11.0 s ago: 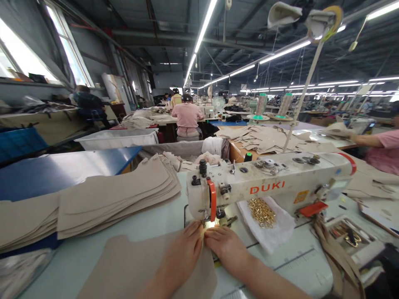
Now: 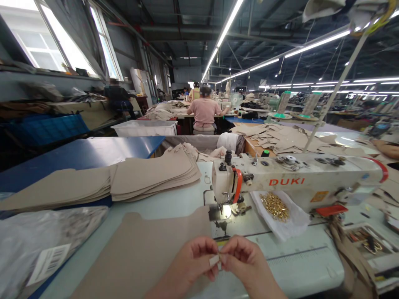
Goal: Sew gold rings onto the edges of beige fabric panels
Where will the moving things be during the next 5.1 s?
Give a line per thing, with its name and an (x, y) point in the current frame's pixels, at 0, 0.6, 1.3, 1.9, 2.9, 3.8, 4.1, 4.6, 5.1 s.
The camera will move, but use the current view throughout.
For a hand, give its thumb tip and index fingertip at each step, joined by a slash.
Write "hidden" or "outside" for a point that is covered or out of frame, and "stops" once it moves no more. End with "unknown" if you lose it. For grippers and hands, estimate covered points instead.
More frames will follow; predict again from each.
beige fabric panel: (150, 255) (150, 255) (150, 255) (150, 255) (153, 255) (163, 265) stops
gold ring with beige fabric tab: (216, 260) (215, 264) (219, 262) (221, 259) (229, 247) (215, 216) (215, 216) (220, 225) (220, 223)
left hand: (226, 256)/(219, 258) (222, 263)/(215, 265) (218, 266)/(210, 269) (225, 259)/(211, 260) (202, 224)/(206, 217) (213, 222)/(215, 230) stops
right hand: (219, 258)/(222, 257) (222, 265)/(222, 263) (226, 268)/(227, 273) (225, 261)/(226, 268) (233, 249)/(233, 255) (218, 226)/(218, 229) (219, 226)/(219, 229) (229, 245)/(225, 246) (217, 248)/(216, 248)

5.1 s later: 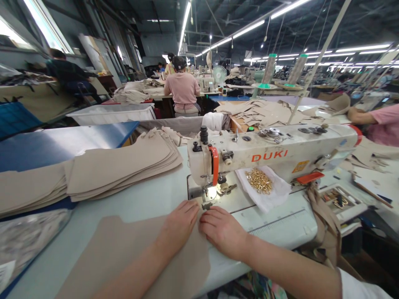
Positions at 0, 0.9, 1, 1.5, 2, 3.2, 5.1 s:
beige fabric panel: (142, 258) (143, 252) (143, 251) (143, 253) (143, 252) (159, 231) (157, 235)
gold ring with beige fabric tab: (203, 207) (204, 206) (204, 206) (204, 206) (201, 204) (207, 194) (207, 195)
right hand: (201, 231)/(201, 232) (200, 234)/(200, 233) (200, 233)/(200, 233) (200, 229)/(199, 226) (200, 223)/(198, 219) (208, 210)/(206, 207) (207, 211)/(206, 208)

